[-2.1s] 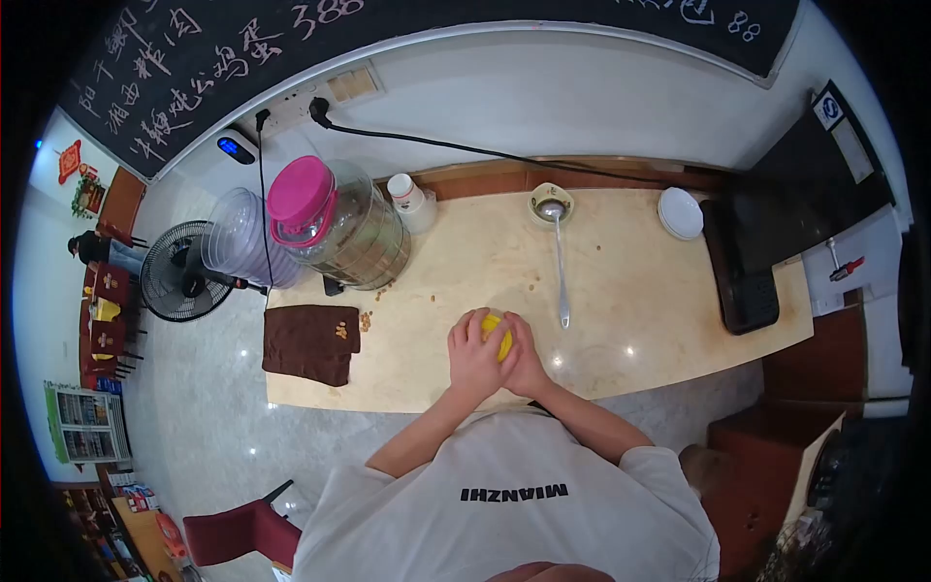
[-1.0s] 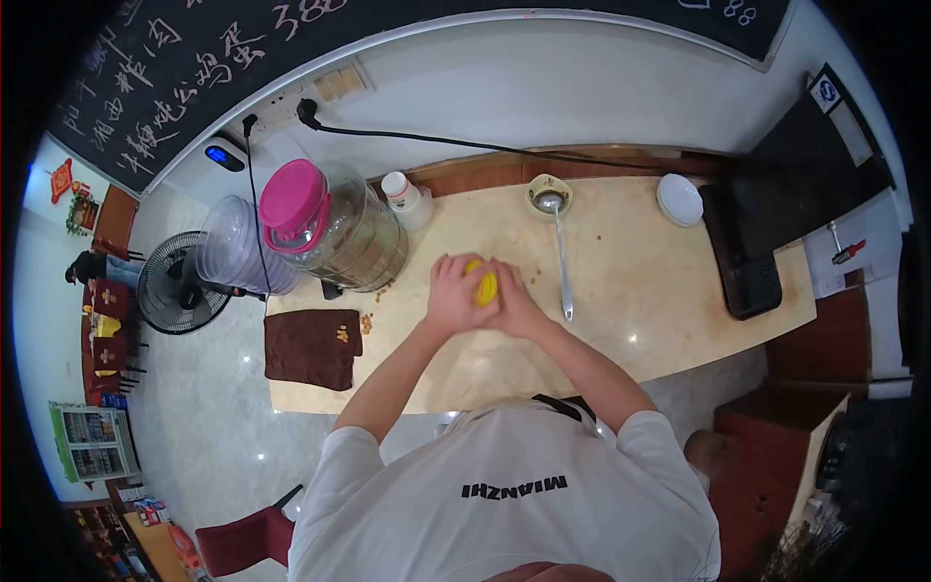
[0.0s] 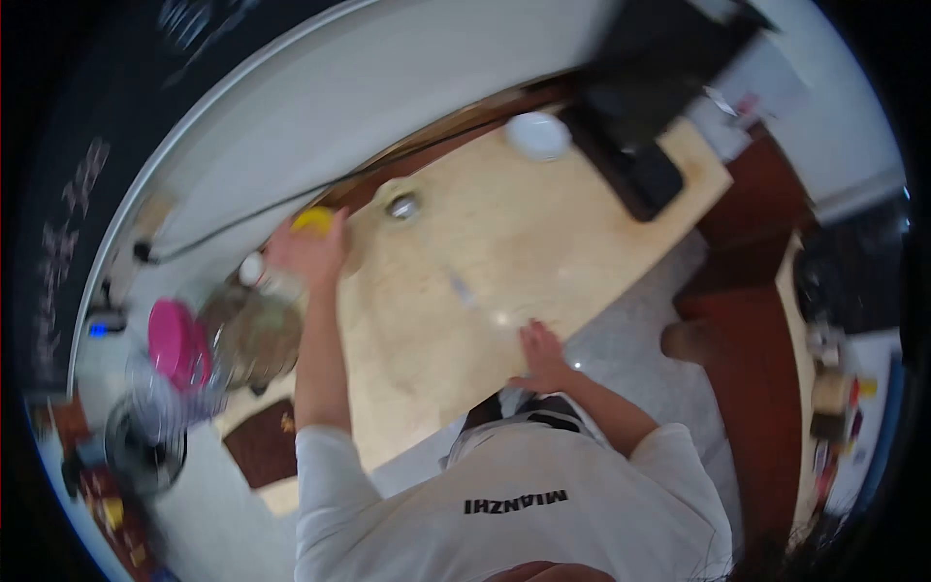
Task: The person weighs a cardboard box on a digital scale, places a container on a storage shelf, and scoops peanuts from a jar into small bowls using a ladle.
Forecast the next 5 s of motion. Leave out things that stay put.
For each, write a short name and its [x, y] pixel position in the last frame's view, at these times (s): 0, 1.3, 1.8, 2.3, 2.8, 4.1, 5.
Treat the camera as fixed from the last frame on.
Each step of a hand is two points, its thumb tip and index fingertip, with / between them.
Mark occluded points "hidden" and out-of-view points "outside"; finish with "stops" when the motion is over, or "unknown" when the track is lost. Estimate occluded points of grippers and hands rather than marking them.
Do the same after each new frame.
yellow-lidded jar with orange contents: hidden [840, 450] [840, 450] [840, 450] [842, 453] [803, 510] [787, 556]
left hand: [335, 214]/[289, 219] [661, 354]/[653, 358] [764, 470]/[763, 466] [767, 475]/[765, 468] [838, 476]/[847, 465] [810, 521]/[817, 517] [792, 564]/[797, 563]
right hand: [512, 381]/[523, 330] [683, 479]/[677, 482] [692, 511]/[685, 508] [757, 516]/[750, 512] [744, 527]/[739, 526] [778, 549]/[776, 549] [789, 563]/[790, 566]

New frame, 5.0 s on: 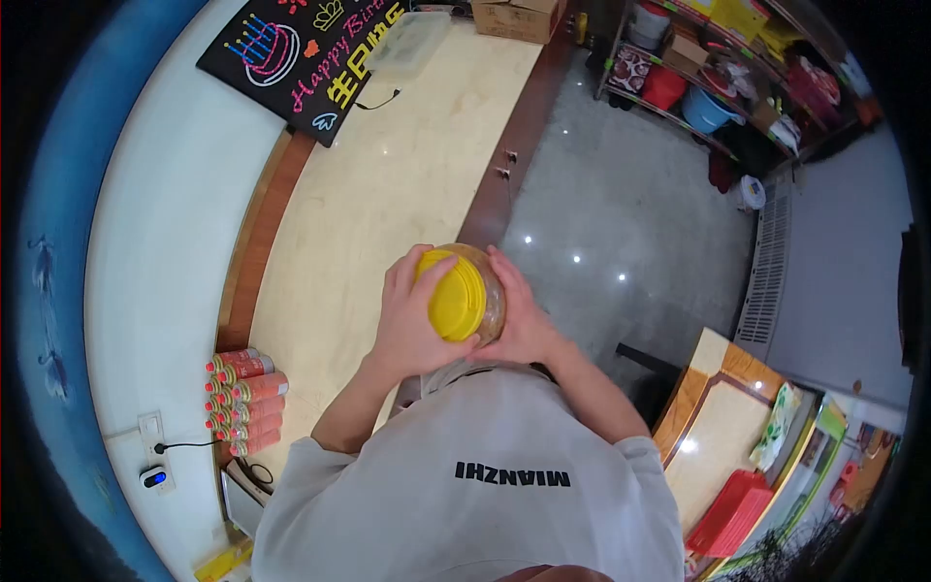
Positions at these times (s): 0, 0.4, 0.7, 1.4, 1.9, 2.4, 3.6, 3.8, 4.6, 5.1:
yellow-lidded jar with orange contents: [463, 295] [480, 176] [492, 89] [451, 29] stops
cardboard box with red label: [516, 16] [516, 16] [516, 16] [516, 16] [523, 13] [523, 19] [545, 27] [548, 30] [554, 33] [561, 52]
left hand: [467, 333]/[447, 261] [494, 166]/[474, 112] [497, 60]/[483, 24] [469, 1]/outside [512, 6]/[494, 27] [503, 2]/[495, 23] [541, 19]/[540, 35] [546, 23]/[542, 40] [564, 21]/[551, 45] [576, 40]/[564, 63]

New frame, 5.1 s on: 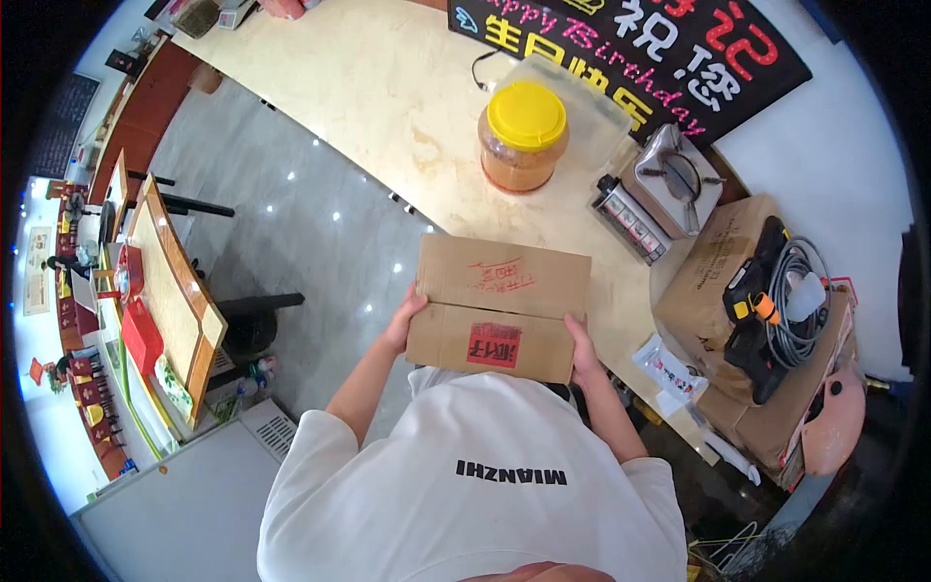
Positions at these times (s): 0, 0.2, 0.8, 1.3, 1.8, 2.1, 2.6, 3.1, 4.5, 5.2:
cardboard box with red label: [499, 307] [474, 292] [427, 234] [394, 204] [266, 150] [227, 135] [204, 104] [205, 68] outside outside
left hand: [425, 295]/[429, 277] [398, 282]/[408, 264] [353, 207]/[369, 201] [320, 175]/[338, 169] [205, 159]/[222, 156] [179, 147]/[193, 146] [167, 110]/[178, 112] [174, 69]/[183, 71] outside outside
right hand: [567, 316]/[563, 305] [541, 297]/[537, 287] [482, 249]/[459, 253] [431, 220]/[432, 223] [278, 116]/[287, 129] [228, 102]/[235, 113] [207, 79]/[213, 85] [208, 46]/[218, 49] outside outside

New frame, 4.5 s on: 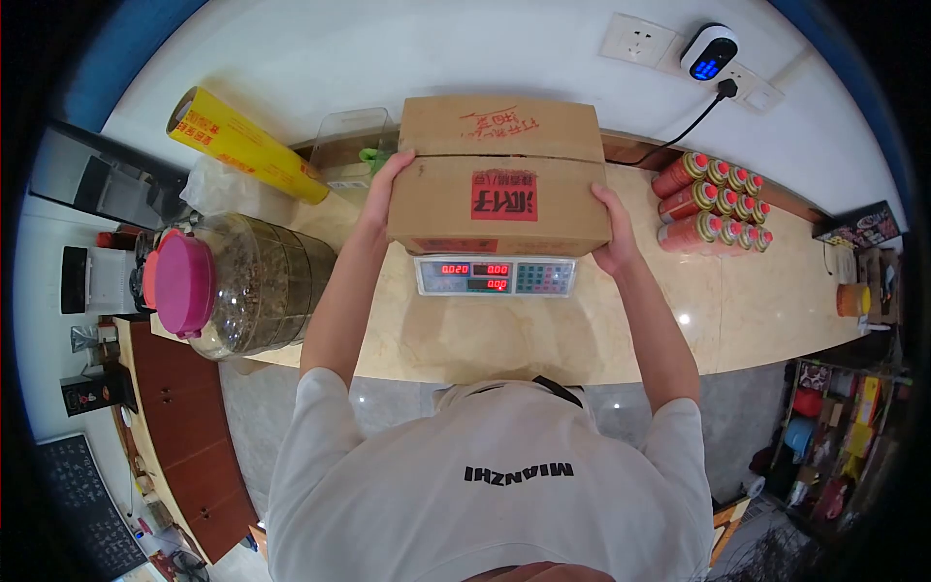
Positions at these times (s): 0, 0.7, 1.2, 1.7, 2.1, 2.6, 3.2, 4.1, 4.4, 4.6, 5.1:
cardboard box with red label: [499, 175] [499, 172] [500, 176] [500, 177] [501, 178] [501, 180] [533, 177] stops
left hand: [409, 150]/[432, 155] [414, 153]/[436, 157] [417, 156]/[427, 160] [426, 185]/[411, 169] [428, 185]/[415, 171] [430, 185]/[413, 171] [398, 239]/[385, 234] [697, 427]/[692, 426] [712, 409]/[709, 408] [753, 403]/[750, 401] [782, 410]/[781, 405]
right hand: [597, 184]/[572, 184] [590, 177]/[566, 179] [592, 172]/[581, 167] [568, 196]/[583, 174] [570, 191]/[579, 173] [571, 194]/[587, 173] [625, 309]/[624, 312] [650, 485]/[640, 486] [683, 479]/[673, 482] [706, 483]/[696, 487] [713, 477]/[705, 478]

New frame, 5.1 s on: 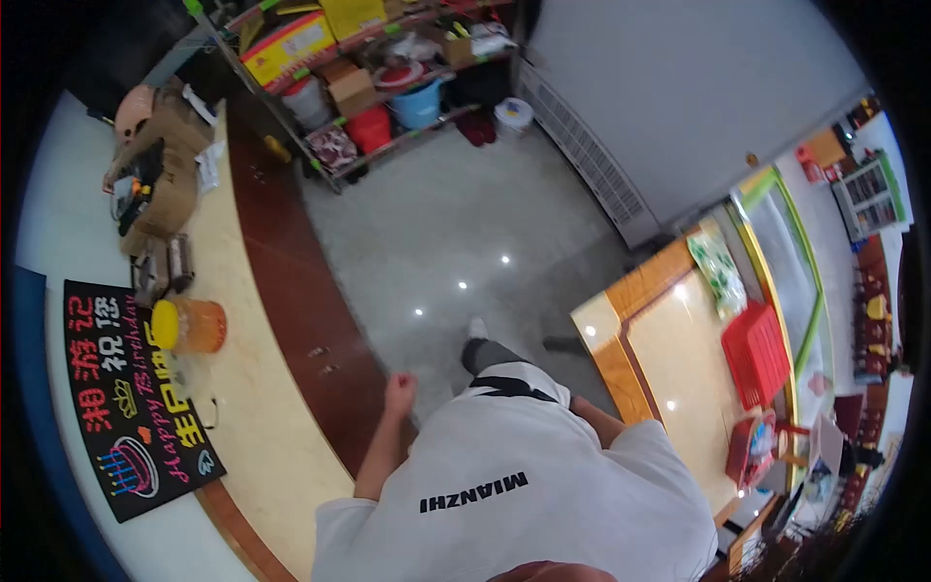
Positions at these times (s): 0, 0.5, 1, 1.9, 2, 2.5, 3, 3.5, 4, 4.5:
yellow-lidded jar with orange contents: [189, 326] [189, 326] [189, 326] [189, 326] [189, 326] [189, 326] [191, 324] [184, 277] [237, 150] [354, 75]
left hand: [413, 378]/[408, 379] [360, 315]/[358, 320] [286, 168]/[285, 171] [314, 204]/[312, 211] [325, 236]/[322, 240] [210, 225]/[207, 236] [168, 315]/[154, 357] [184, 289]/[150, 275] [245, 147]/[220, 132] [352, 65]/[348, 37]
right hand: [559, 407]/[564, 408] [439, 183]/[452, 191] [403, 153]/[416, 159] [357, 113]/[365, 115] [354, 119]/[362, 121] [373, 146]/[378, 146] [361, 149]/[366, 150] [361, 148]/[368, 149] [309, 132]/[309, 133] [347, 66]/[370, 66]

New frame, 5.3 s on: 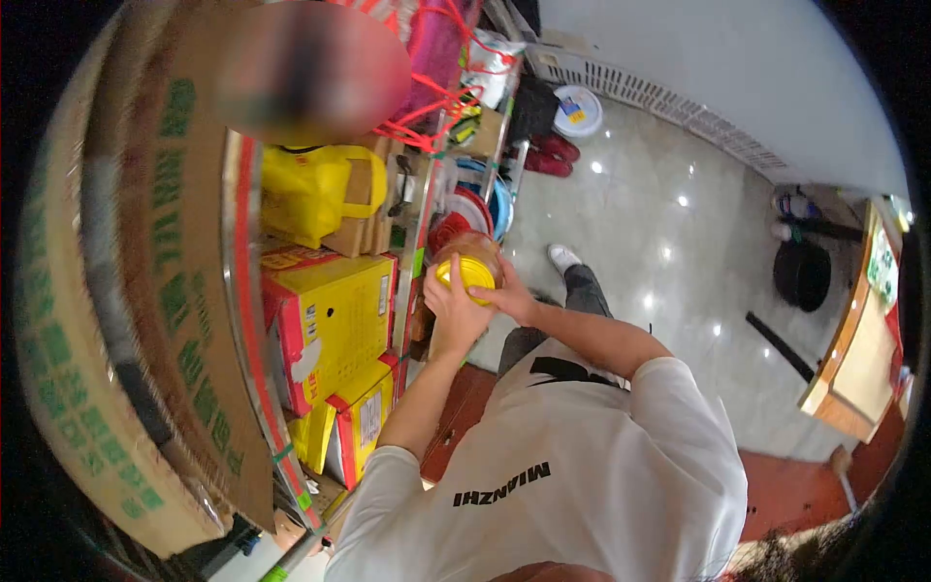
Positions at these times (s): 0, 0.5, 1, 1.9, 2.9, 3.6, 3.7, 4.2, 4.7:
yellow-lidded jar with orange contents: [468, 268] [462, 262] [449, 256] [447, 245] [436, 243] stops
left hand: [488, 295]/[455, 254] [475, 292]/[444, 257] [449, 305]/[420, 287] [442, 315]/[430, 293] stops
right hand: [473, 289]/[488, 249] [464, 288]/[481, 247] [426, 267]/[473, 245] [423, 266]/[454, 239] [413, 286]/[435, 247] [563, 296]/[570, 291] [556, 305]/[564, 300] [422, 262]/[429, 232] [423, 299]/[406, 259]

